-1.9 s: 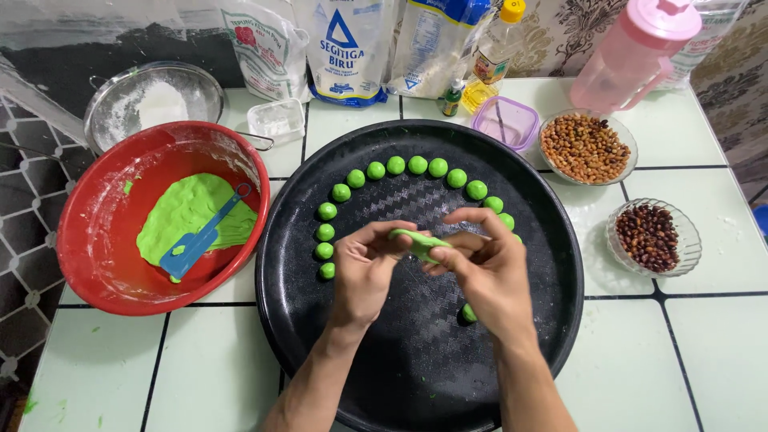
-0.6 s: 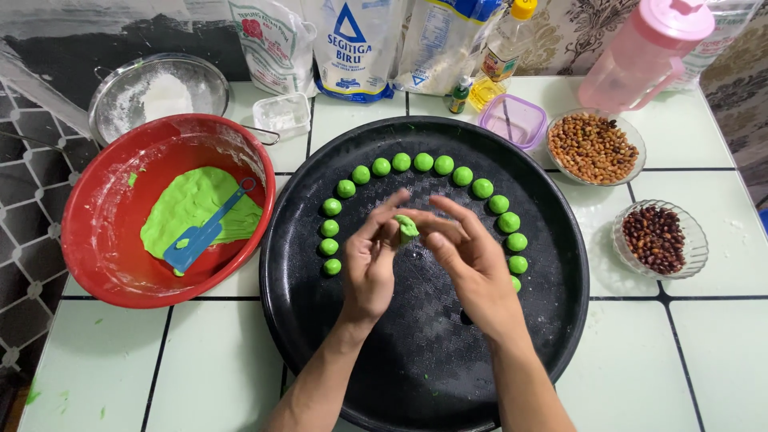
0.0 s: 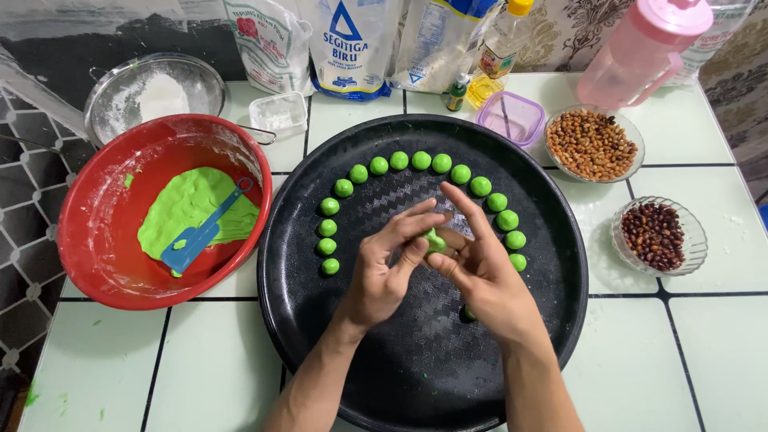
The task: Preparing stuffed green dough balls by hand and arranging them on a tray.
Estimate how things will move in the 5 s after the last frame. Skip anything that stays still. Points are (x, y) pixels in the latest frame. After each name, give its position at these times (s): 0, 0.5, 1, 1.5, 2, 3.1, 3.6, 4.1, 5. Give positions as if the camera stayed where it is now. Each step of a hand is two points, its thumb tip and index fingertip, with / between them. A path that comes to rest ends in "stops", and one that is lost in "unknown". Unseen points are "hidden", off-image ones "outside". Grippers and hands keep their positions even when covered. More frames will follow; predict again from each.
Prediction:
small piece of green dough: (434, 241) (434, 217) (384, 225) (435, 247) (421, 213) (428, 248) (425, 218) (433, 234) (437, 223)
left hand: (425, 240)/(443, 214) (397, 226)/(432, 201) (367, 214)/(391, 214) (454, 260)/(457, 220) (422, 231)/(424, 195) (446, 257)/(457, 225) (417, 231)/(428, 199) (403, 245)/(436, 208) (415, 228)/(442, 205)
right hand: (428, 258)/(444, 183) (461, 222)/(459, 183) (439, 237)/(435, 200) (432, 253)/(450, 188) (431, 252)/(430, 193) (441, 260)/(452, 191) (425, 258)/(434, 191) (427, 247)/(443, 189) (449, 227)/(475, 166)

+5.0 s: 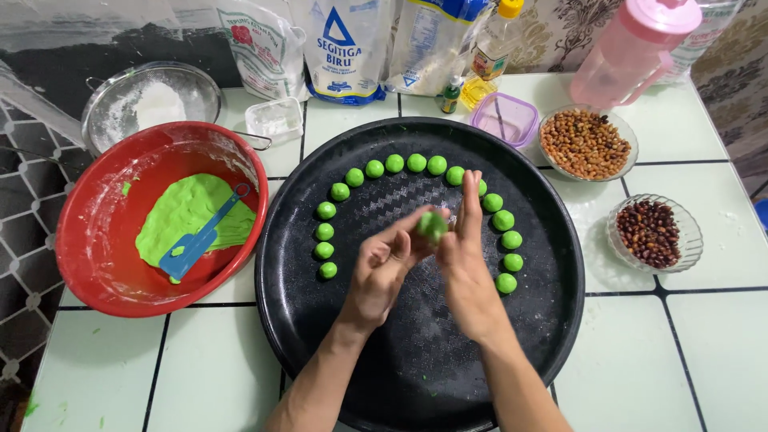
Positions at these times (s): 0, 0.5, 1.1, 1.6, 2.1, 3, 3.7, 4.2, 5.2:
small piece of green dough: (431, 226) (407, 236) (423, 245) (427, 219) (412, 227) (420, 245) (391, 224) (427, 232) (399, 220)
left hand: (409, 231)/(437, 208) (393, 232)/(429, 224) (404, 249)/(424, 197) (424, 240)/(424, 198) (401, 234)/(416, 196) (427, 258)/(431, 232) (388, 223)/(392, 200) (425, 245)/(428, 210) (387, 220)/(411, 201)
right hand: (442, 229)/(467, 168) (425, 242)/(440, 191) (419, 255)/(437, 193) (417, 241)/(434, 191) (416, 242)/(426, 187) (418, 248)/(426, 197) (443, 234)/(445, 192) (427, 243)/(448, 185) (468, 237)/(447, 195)

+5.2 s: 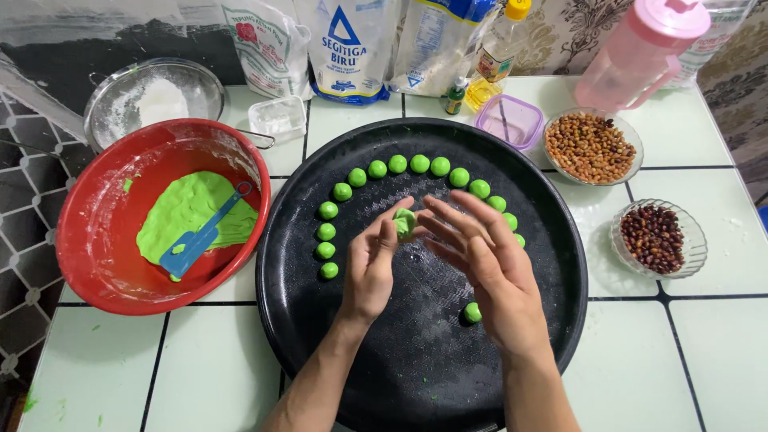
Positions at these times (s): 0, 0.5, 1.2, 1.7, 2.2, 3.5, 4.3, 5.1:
small piece of green dough: (403, 222) (408, 247) (424, 254) (434, 250) (435, 246) (448, 243) (408, 220) (439, 247)
left hand: (391, 222)/(415, 202) (378, 256)/(432, 230) (430, 263)/(440, 244) (423, 248)/(436, 240) (433, 259)/(435, 210) (444, 265)/(432, 196) (412, 233)/(412, 199) (438, 264)/(444, 208)
right hand: (475, 241)/(452, 197) (421, 257)/(425, 197) (434, 260)/(435, 196) (434, 257)/(443, 192) (436, 255)/(453, 193) (433, 251)/(462, 185) (451, 287)/(446, 195) (433, 249)/(445, 197)

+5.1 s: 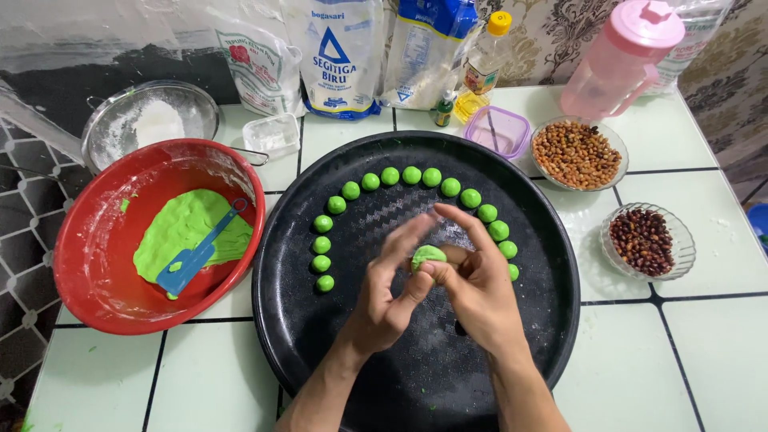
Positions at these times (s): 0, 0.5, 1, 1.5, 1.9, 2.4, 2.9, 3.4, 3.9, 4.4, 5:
small piece of green dough: (428, 257) (419, 256) (416, 252) (396, 234) (427, 247) (418, 263) (416, 225) (381, 235) (416, 262) (427, 254) (419, 260)
left hand: (426, 273)/(432, 220) (391, 268)/(433, 235) (394, 243)/(408, 240) (398, 237)/(404, 216) (398, 268)/(429, 229) (407, 254)/(417, 244) (406, 250)/(409, 209) (396, 243)/(387, 215) (381, 271)/(435, 250) (427, 258)/(435, 241) (420, 271)/(417, 234)
right hand: (423, 259)/(433, 209) (415, 270)/(418, 214) (429, 258)/(429, 220) (443, 251)/(439, 216) (416, 257)/(424, 212) (415, 272)/(430, 214) (423, 273)/(469, 191) (469, 255)/(447, 208) (402, 269)/(415, 210) (442, 252)/(427, 207) (432, 274)/(425, 227)

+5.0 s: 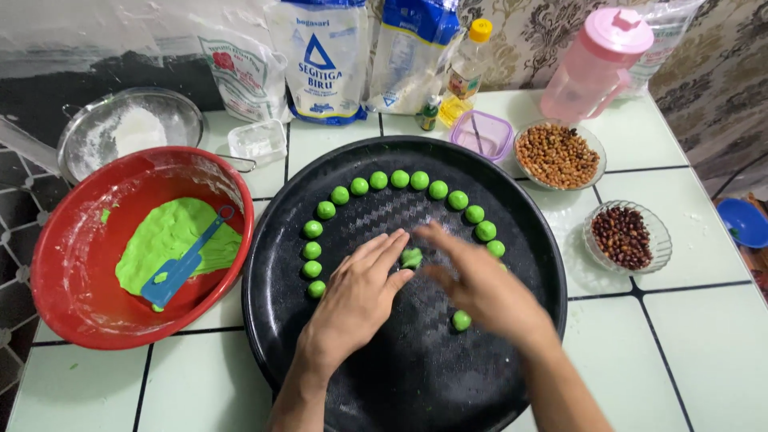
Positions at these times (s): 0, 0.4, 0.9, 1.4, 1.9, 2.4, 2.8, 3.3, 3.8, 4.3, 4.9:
small piece of green dough: (410, 258) (410, 258) (410, 258) (405, 253) (401, 249) (398, 246) (402, 258) (410, 252) (411, 256) (412, 251) (410, 237)
left hand: (413, 270)/(408, 234) (323, 237)/(363, 199) (311, 222)/(361, 202) (339, 227)/(407, 217) (296, 214)/(357, 192) (379, 245)/(390, 211) (411, 258)/(416, 250) (413, 250)/(420, 241) (407, 253)/(416, 225) (411, 258)/(424, 233) (383, 239)/(405, 222)
right hand: (425, 273)/(416, 227) (457, 135)/(468, 117) (450, 141)/(426, 130) (353, 326)/(349, 242) (377, 249)/(381, 203) (404, 252)/(396, 212) (423, 255)/(402, 219) (427, 243)/(407, 215) (414, 258)/(417, 208) (416, 259)/(412, 215) (436, 241)/(429, 210)

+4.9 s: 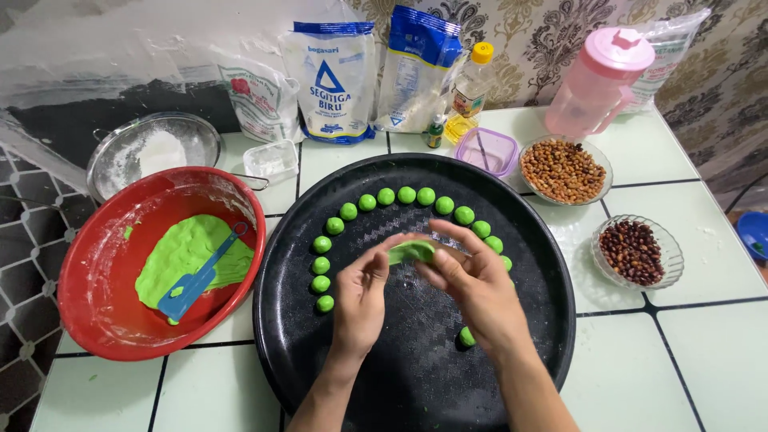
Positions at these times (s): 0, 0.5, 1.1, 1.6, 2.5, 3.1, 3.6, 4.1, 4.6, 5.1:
small piece of green dough: (412, 252) (388, 254) (415, 271) (414, 248) (413, 276) (375, 253) (416, 265) (420, 253) (373, 258) (413, 273)
left hand: (384, 254)/(406, 237) (383, 254)/(392, 237) (419, 277)/(425, 258) (406, 266)/(432, 244) (414, 273)/(427, 267) (390, 258)/(396, 232) (382, 269)/(386, 216) (400, 260)/(423, 243) (373, 257)/(392, 255) (409, 274)/(424, 256)
right hand: (435, 255)/(429, 225) (437, 256)/(435, 225) (411, 278)/(418, 229) (413, 273)/(427, 217) (416, 285)/(419, 236) (429, 292)/(399, 234) (414, 275)/(422, 227) (437, 253)/(435, 212) (421, 263)/(422, 239) (413, 277)/(419, 229)

